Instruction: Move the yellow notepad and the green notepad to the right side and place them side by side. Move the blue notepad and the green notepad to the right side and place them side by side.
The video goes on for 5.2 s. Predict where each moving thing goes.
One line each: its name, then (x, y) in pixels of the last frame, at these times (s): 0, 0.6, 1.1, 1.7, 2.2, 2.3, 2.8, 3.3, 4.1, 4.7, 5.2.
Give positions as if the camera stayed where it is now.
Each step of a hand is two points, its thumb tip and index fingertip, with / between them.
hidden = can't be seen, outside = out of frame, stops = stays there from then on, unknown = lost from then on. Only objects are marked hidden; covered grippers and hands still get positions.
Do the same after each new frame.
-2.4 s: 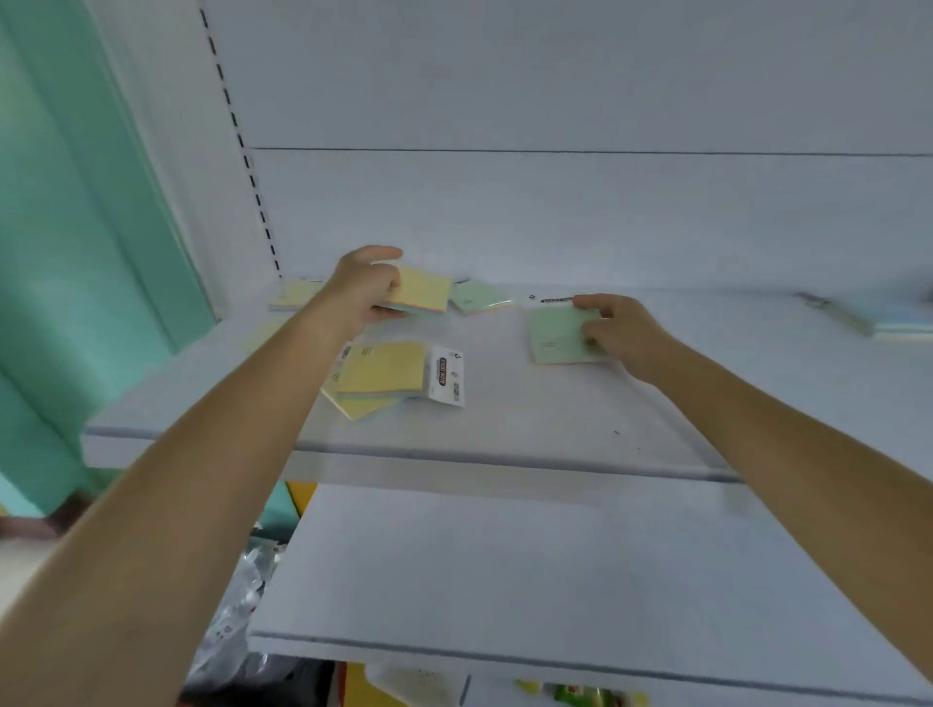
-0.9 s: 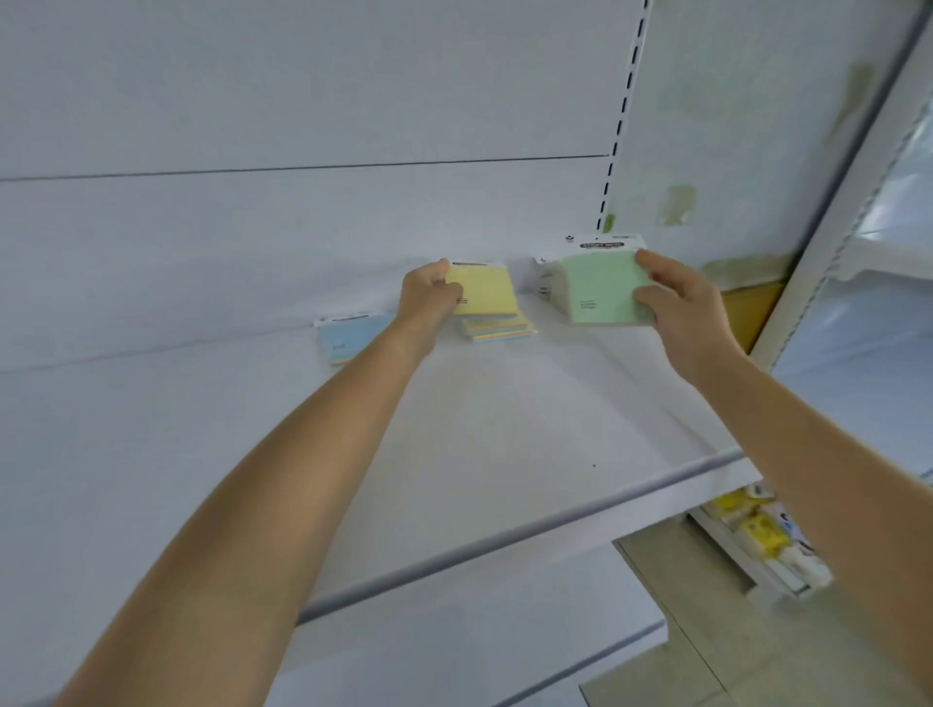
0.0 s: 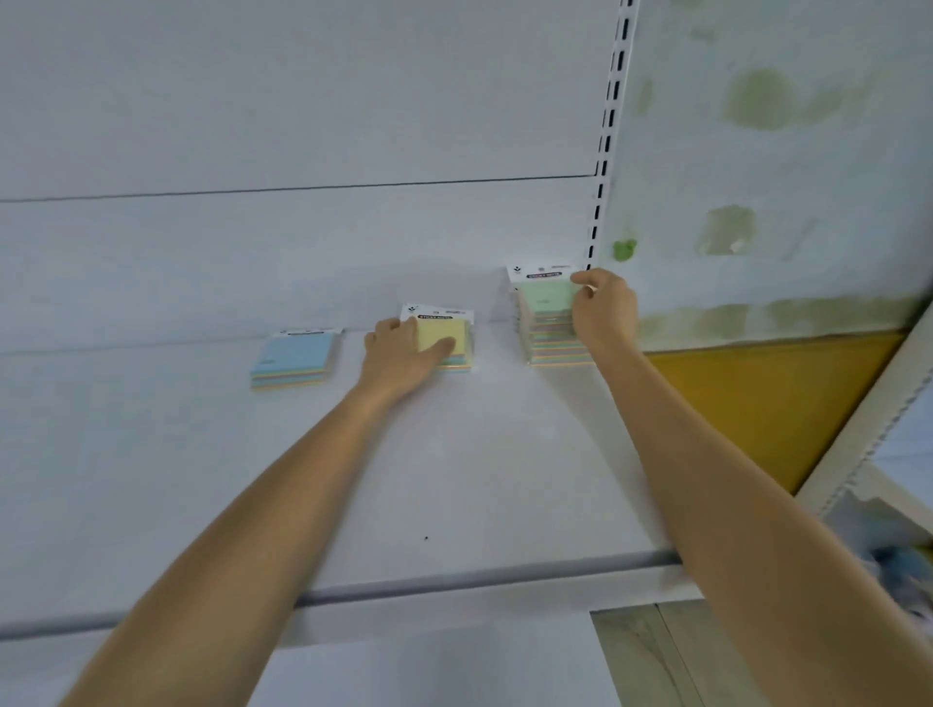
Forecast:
blue notepad: hidden hidden hidden outside outside outside outside outside (26, 337) (274, 326) (320, 343)
green notepad: outside outside outside outside outside outside outside outside (115, 398) (362, 363) (386, 325)
left hand: (451, 337)/(419, 332) (368, 313)/(357, 287) outside outside outside outside outside outside outside (245, 327)/(216, 313) (270, 333)/(279, 317)
right hand: (594, 292)/(577, 274) (429, 367)/(429, 353) outside outside outside outside outside outside (139, 414)/(155, 363) (393, 380)/(398, 336) (422, 333)/(415, 294)

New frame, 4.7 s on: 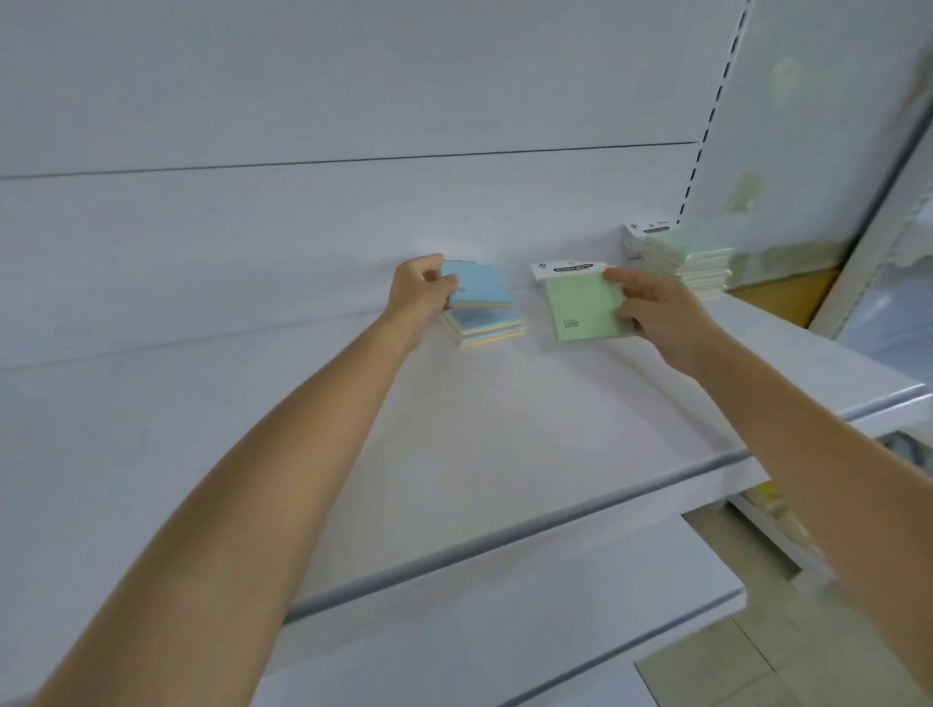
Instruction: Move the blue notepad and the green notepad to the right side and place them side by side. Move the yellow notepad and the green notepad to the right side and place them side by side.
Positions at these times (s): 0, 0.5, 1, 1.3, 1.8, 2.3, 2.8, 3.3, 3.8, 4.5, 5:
blue notepad: (475, 284) (493, 302) (482, 305) stops
green notepad: (588, 305) (582, 273) (701, 213) (696, 226) (691, 238) stops
green notepad: outside outside outside outside outside outside outside outside outside outside (172, 384)
left hand: (455, 287)/(451, 271) (471, 291)/(459, 279) (650, 304)/(643, 297) (670, 333)/(656, 326) (664, 328)/(646, 310) (416, 362)/(398, 341) outside outside outside outside outside
right hand: (622, 315)/(603, 281) (611, 279)/(589, 247) (732, 209)/(708, 188) (728, 217)/(705, 210) (715, 207)/(700, 186) (428, 311)/(402, 268) outside outside outside outside (201, 397)/(206, 345)

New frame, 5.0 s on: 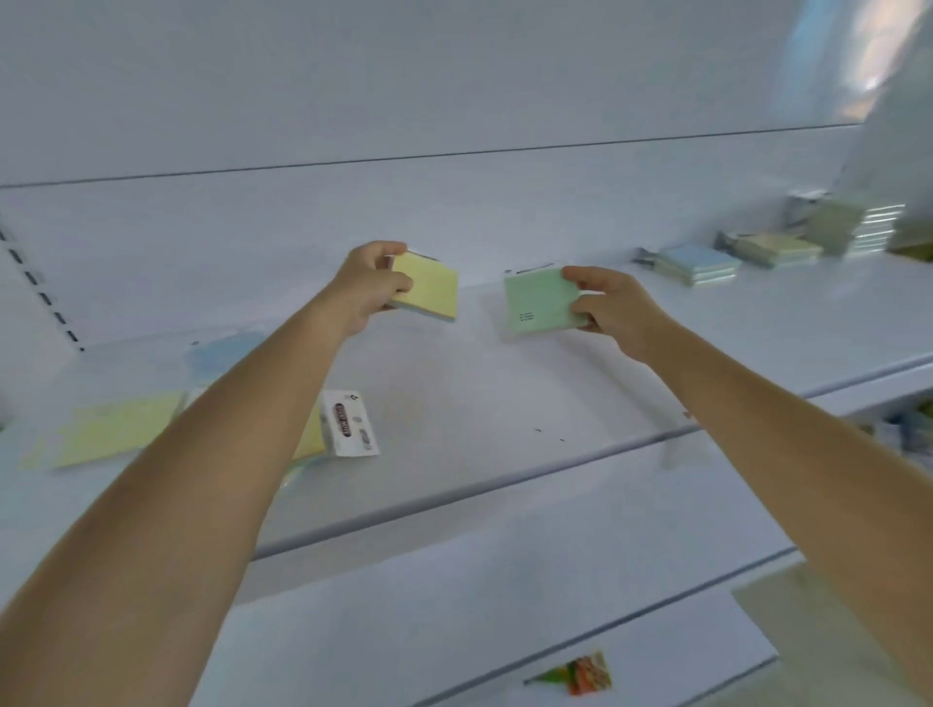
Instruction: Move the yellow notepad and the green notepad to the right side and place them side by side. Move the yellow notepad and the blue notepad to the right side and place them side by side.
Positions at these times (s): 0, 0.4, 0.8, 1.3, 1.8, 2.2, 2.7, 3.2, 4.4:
yellow notepad: (424, 284) (655, 265) (691, 223) (755, 215) (774, 235) (771, 239) (783, 237) stops
green notepad: (542, 299) (769, 300) (796, 262) (872, 192) (890, 173) (845, 194) hidden hidden hidden
yellow notepad: (120, 429) (120, 429) (120, 429) (120, 429) (120, 429) (120, 429) (120, 429) (120, 429) (143, 414)
left hand: (410, 281)/(408, 247) (644, 265)/(631, 230) (682, 222)/(667, 194) (750, 210)/(729, 190) (770, 229)/(743, 214) (759, 236)/(743, 228) (782, 227)/(755, 231) (631, 312)/(600, 295) (147, 406)/(131, 396)
right hand: (574, 305)/(559, 273) (810, 304)/(789, 274) (835, 267)/(814, 240) (909, 203)/(891, 175) (923, 176)/(903, 156) (886, 187)/(858, 192) (857, 171)/(836, 149) (641, 255)/(615, 226) (265, 345)/(243, 354)

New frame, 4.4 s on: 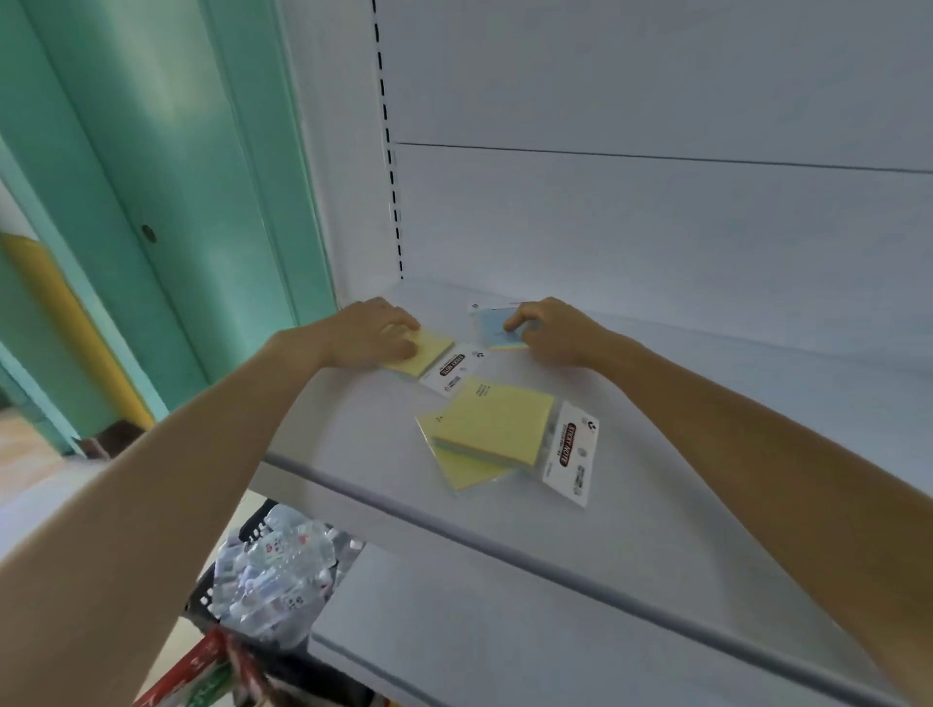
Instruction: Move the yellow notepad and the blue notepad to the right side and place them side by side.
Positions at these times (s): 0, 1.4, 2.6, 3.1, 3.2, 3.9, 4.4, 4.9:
yellow notepad: (418, 351) (695, 317) outside outside outside outside outside outside
blue notepad: (501, 327) (917, 419) outside outside stops
left hand: (424, 348)/(417, 331) (648, 297)/(673, 259) outside outside outside outside outside outside
right hand: (529, 330)/(506, 330) outside outside outside outside outside outside outside

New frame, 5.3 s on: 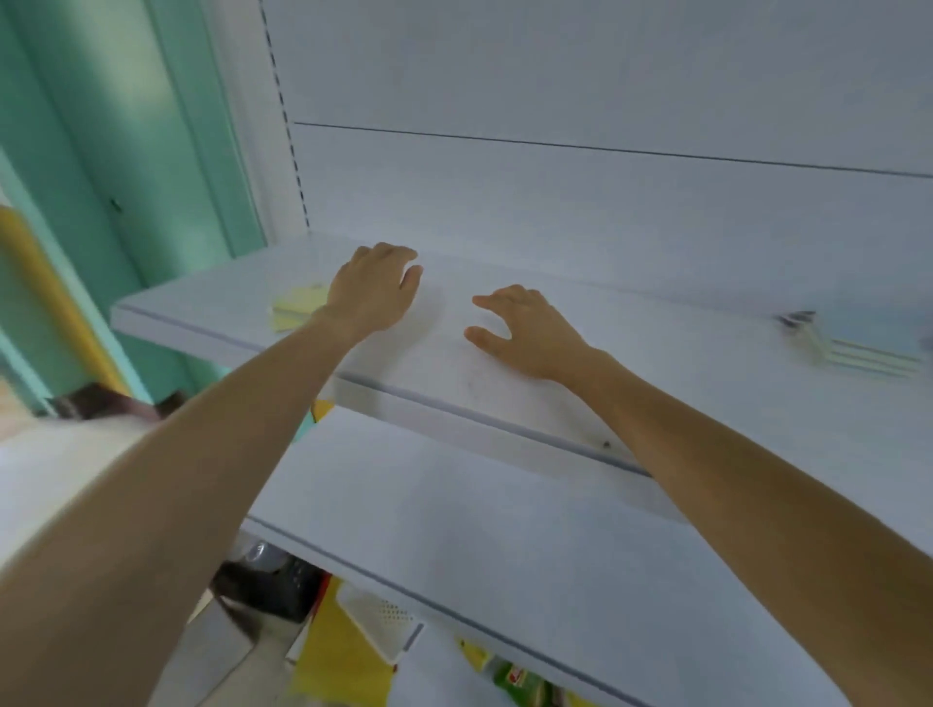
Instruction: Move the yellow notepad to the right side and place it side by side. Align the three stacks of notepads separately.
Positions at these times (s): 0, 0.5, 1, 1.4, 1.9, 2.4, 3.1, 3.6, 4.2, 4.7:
yellow notepad: (302, 300) (302, 300) (377, 270) (399, 283) (428, 287) (759, 344) outside outside hidden hidden
yellow notepad: (289, 321) (314, 307) (336, 295) (326, 294) (342, 282) (628, 297) outside outside outside outside
left hand: (413, 266)/(409, 252) (342, 281)/(350, 286) (345, 292)/(344, 284) (340, 285)/(322, 273) (356, 268)/(350, 256) (605, 288)/(613, 278) outside outside outside outside
right hand: (467, 330)/(475, 298) (339, 306)/(360, 295) (391, 265)/(391, 267) (429, 286)/(420, 286) (464, 299)/(469, 267) (810, 379)/(803, 335) outside outside outside outside

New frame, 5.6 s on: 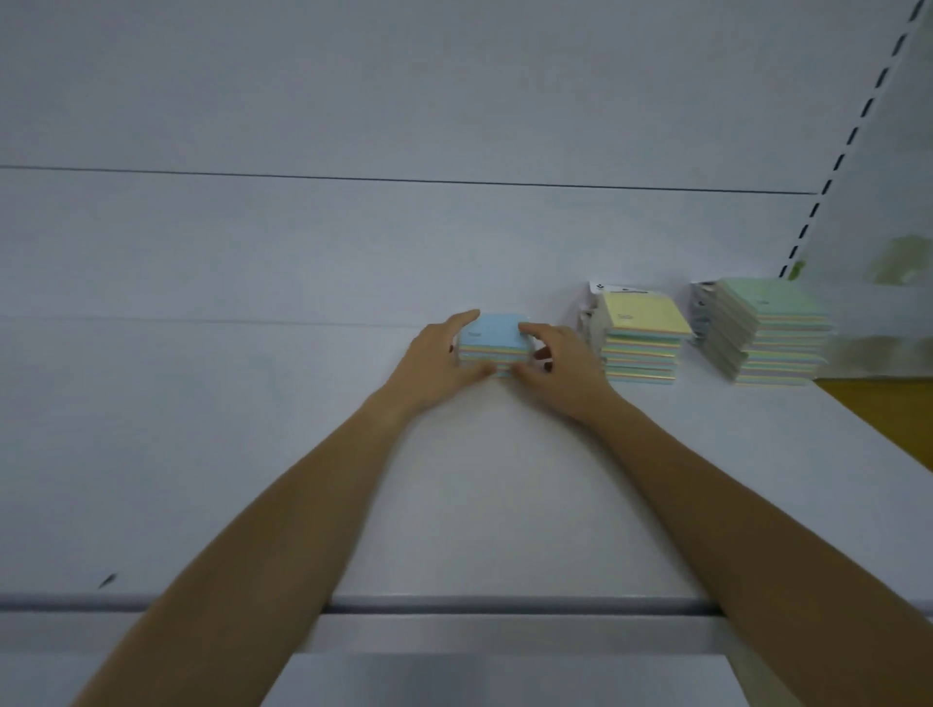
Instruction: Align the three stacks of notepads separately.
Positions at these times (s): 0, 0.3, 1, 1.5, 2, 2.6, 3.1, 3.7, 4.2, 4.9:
left hand: (493, 365)/(476, 315) (484, 363)/(475, 335) (479, 354)/(455, 319) (474, 350)/(468, 331) (465, 370)/(462, 336) (466, 352)/(468, 330) (475, 356)/(464, 324) (633, 305)/(607, 275) (632, 366)/(605, 321) (631, 368)/(595, 335)
right hand: (513, 366)/(520, 326) (523, 358)/(519, 328) (518, 366)/(521, 314) (518, 348)/(521, 329) (526, 347)/(523, 325) (528, 351)/(525, 328) (516, 358)/(524, 312) (685, 333)/(676, 299) (669, 368)/(687, 320) (670, 359)/(683, 322)

